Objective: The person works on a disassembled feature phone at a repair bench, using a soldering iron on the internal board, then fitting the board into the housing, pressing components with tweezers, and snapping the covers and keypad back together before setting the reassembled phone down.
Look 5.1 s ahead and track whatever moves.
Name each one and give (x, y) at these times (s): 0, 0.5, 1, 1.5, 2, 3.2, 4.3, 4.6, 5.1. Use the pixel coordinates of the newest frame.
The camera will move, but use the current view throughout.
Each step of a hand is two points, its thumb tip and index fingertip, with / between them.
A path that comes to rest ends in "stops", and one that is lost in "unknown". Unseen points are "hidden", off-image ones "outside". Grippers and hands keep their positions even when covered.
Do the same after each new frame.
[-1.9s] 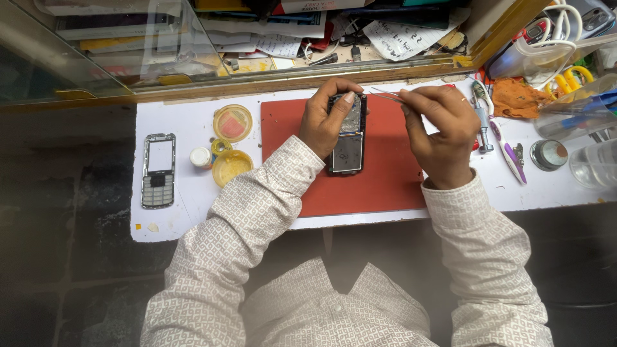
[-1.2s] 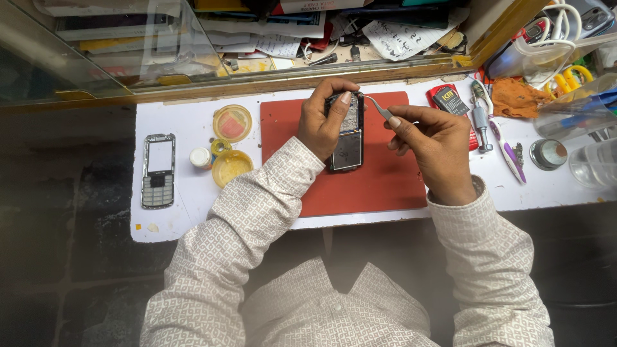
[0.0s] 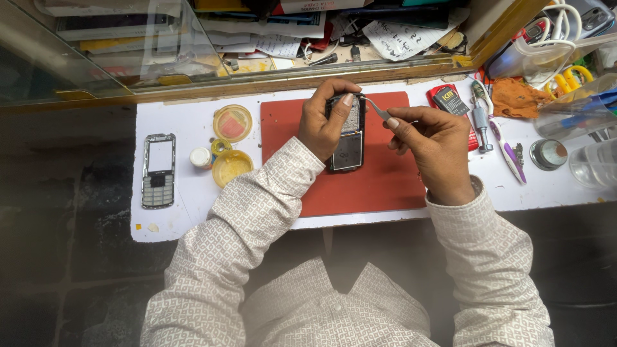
curved metal tweezers: (388, 117) (389, 117) (392, 126) (393, 124) (411, 115) (391, 104) stops
left hand: (349, 98)/(356, 92) (356, 105)/(360, 98) (369, 120)/(370, 108) (368, 117)/(369, 108) (359, 108)/(364, 102) (353, 100)/(360, 96) (357, 100)/(360, 101) (357, 99)/(359, 100) (352, 95)/(358, 99)
right hand: (392, 122)/(390, 112) (397, 123)/(393, 115) (410, 130)/(401, 123) (409, 130)/(401, 123) (419, 122)/(415, 108) (408, 111)/(396, 106) stops

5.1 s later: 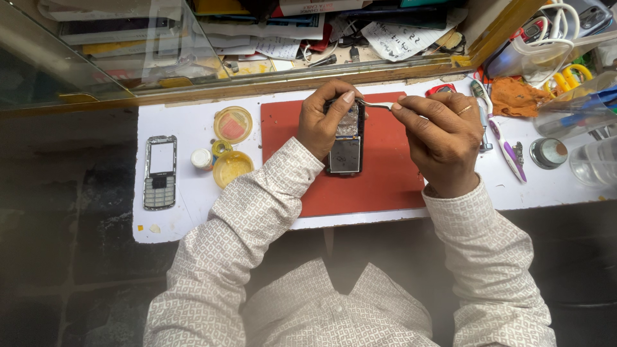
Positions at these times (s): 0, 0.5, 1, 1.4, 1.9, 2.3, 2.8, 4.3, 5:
black feature phone body: (345, 136) (346, 136) (346, 137) (345, 138) (343, 134) (344, 124) (345, 105) (357, 158) (352, 160)
curved metal tweezers: (389, 105) (387, 105) (390, 106) (410, 98) (430, 91) (438, 128) (431, 148) (434, 167) (434, 167)
phone front cover with keypad: (160, 173) (160, 173) (160, 173) (160, 173) (160, 173) (160, 173) (160, 173) (169, 174) (187, 154)
left hand: (351, 96)/(357, 99) (351, 97)/(360, 102) (357, 100)/(359, 102) (354, 99)/(356, 102) (352, 95)/(350, 96) (335, 78)/(347, 84) (324, 74)/(319, 63) (188, 179)/(149, 171) (196, 186)/(164, 180)
right hand: (406, 112)/(396, 107) (403, 112)/(393, 108) (404, 115)/(394, 107) (420, 105)/(415, 99) (439, 100)/(440, 90) (440, 123)/(442, 118) (420, 119)/(426, 110) (370, 147)/(364, 132) (390, 145)/(384, 130)

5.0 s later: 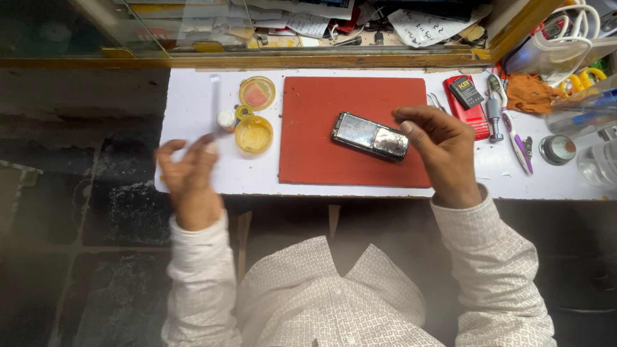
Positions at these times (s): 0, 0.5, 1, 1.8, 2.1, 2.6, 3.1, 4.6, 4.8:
black feature phone body: (370, 137) (370, 137) (370, 137) (370, 137) (370, 137) (368, 134) (362, 115) (365, 148) (370, 150)
phone front cover with keypad: (213, 116) (408, 119) (412, 133) (397, 116) (415, 104) (389, 119) (408, 100) (391, 110) (397, 112)
left hand: (215, 151)/(186, 142) (398, 157)/(378, 141) (390, 144)/(379, 130) (370, 130)/(357, 108) (344, 149)/(339, 96) (345, 146)/(345, 98) (340, 110)/(334, 86) (364, 117)/(375, 101) (369, 127)/(381, 104)
right hand: (404, 128)/(400, 114) (402, 142)/(401, 113) (420, 121)/(408, 113) (400, 142)/(389, 127) (429, 125)/(410, 104) (408, 122)/(401, 96) (426, 110)/(420, 95) (400, 124)/(404, 98) (398, 120)/(394, 110)

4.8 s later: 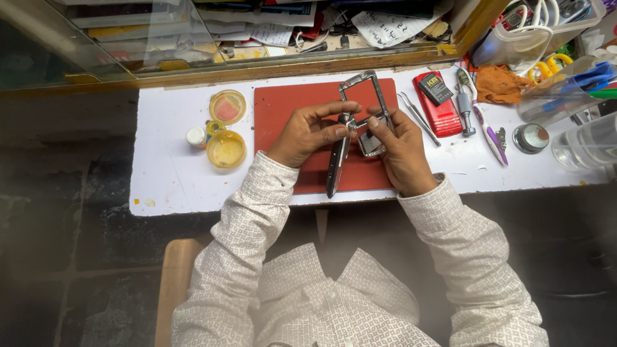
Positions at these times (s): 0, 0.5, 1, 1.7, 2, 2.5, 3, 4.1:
black feature phone body: (338, 157) (341, 162) (335, 149) (332, 143) (332, 141) (324, 143) (324, 151) (315, 147)
phone front cover with keypad: (368, 114) (376, 121) (360, 106) (350, 104) (352, 104) (350, 109) (355, 117) (347, 126)
left hand: (344, 131)/(354, 106) (350, 143)/(363, 113) (340, 124)/(348, 98) (334, 112)/(341, 95) (333, 114)/(336, 90) (329, 113)/(332, 86) (332, 122)/(331, 88) (321, 97)/(322, 101)
right hand: (373, 121)/(369, 111) (378, 129)/(372, 131) (390, 116)/(378, 114) (381, 126)/(371, 118) (381, 124)/(375, 121) (383, 130)/(374, 125) (388, 133)/(375, 131) (385, 126)/(376, 132)

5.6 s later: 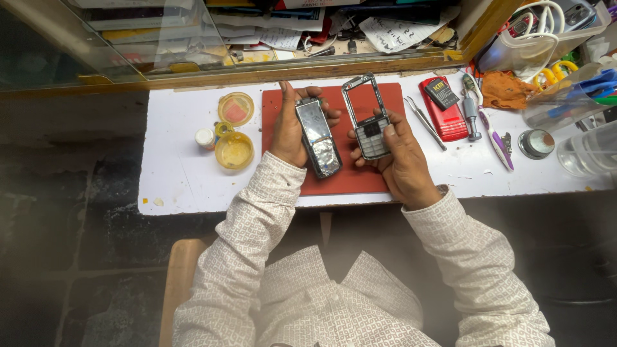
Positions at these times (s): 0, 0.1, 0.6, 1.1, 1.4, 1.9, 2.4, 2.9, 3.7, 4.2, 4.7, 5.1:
black feature phone body: (318, 138) (318, 137) (327, 133) (339, 127) (341, 129) (343, 136) (356, 126) (361, 131) (358, 126) (361, 131) (369, 143) (365, 152)
phone front cover with keypad: (368, 117) (369, 116) (356, 118) (345, 124) (347, 127) (348, 134) (361, 120) (366, 125) (362, 119) (360, 125) (368, 137) (364, 147)
left hand: (281, 84)/(317, 92) (280, 83)/(317, 91) (289, 76)/(319, 87) (306, 75)/(338, 86) (301, 83)/(341, 88) (308, 81)/(333, 93) (336, 99)/(347, 94) (342, 107)/(345, 98) (346, 115)/(347, 102) (365, 145)/(370, 119) (371, 157)/(379, 127) (363, 161)/(368, 137)
right hand: (390, 126)/(376, 113) (396, 123)/(376, 111) (378, 136)/(364, 113) (349, 159)/(350, 127) (351, 159)/(354, 127) (344, 162)/(353, 127) (373, 147)/(371, 114) (365, 146)/(370, 116) (374, 143)/(374, 119) (378, 143)/(378, 121) (378, 152)/(388, 125) (373, 156)/(382, 137)

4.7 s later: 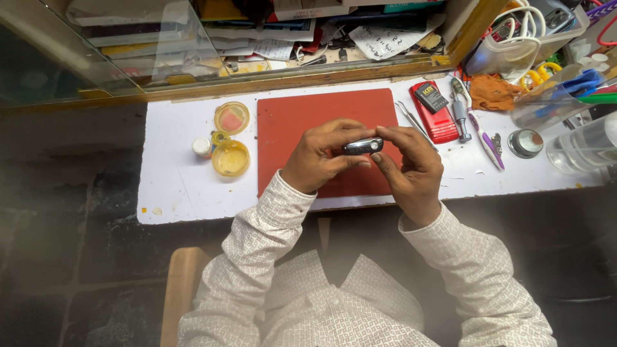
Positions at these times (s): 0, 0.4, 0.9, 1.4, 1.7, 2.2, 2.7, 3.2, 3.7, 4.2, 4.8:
black feature phone body: (362, 147) (359, 156) (345, 149) (343, 156) (348, 152) (350, 151) (354, 151) (369, 163) (366, 157) (365, 164) (349, 140)
phone front cover with keypad: (362, 142) (358, 151) (346, 140) (343, 151) (348, 146) (350, 145) (356, 145) (371, 157) (367, 151) (368, 160) (354, 136)
left hand: (365, 161)/(371, 132) (357, 165)/(361, 141) (332, 154)/(334, 136) (348, 164)/(350, 145) (342, 156)/(342, 142) (342, 153)/(342, 140) (340, 152)/(339, 140) (366, 167)/(373, 142) (358, 165)/(360, 145) (364, 171)/(368, 153) (337, 131)/(344, 121)
right hand: (372, 156)/(380, 130) (367, 160)/(374, 141) (358, 157)/(362, 136) (358, 162)/(356, 146) (361, 160)/(365, 139) (363, 157)/(369, 139) (378, 156)/(384, 140) (371, 166)/(380, 153) (375, 167)/(385, 144) (375, 171)/(382, 151) (357, 161)/(362, 137)

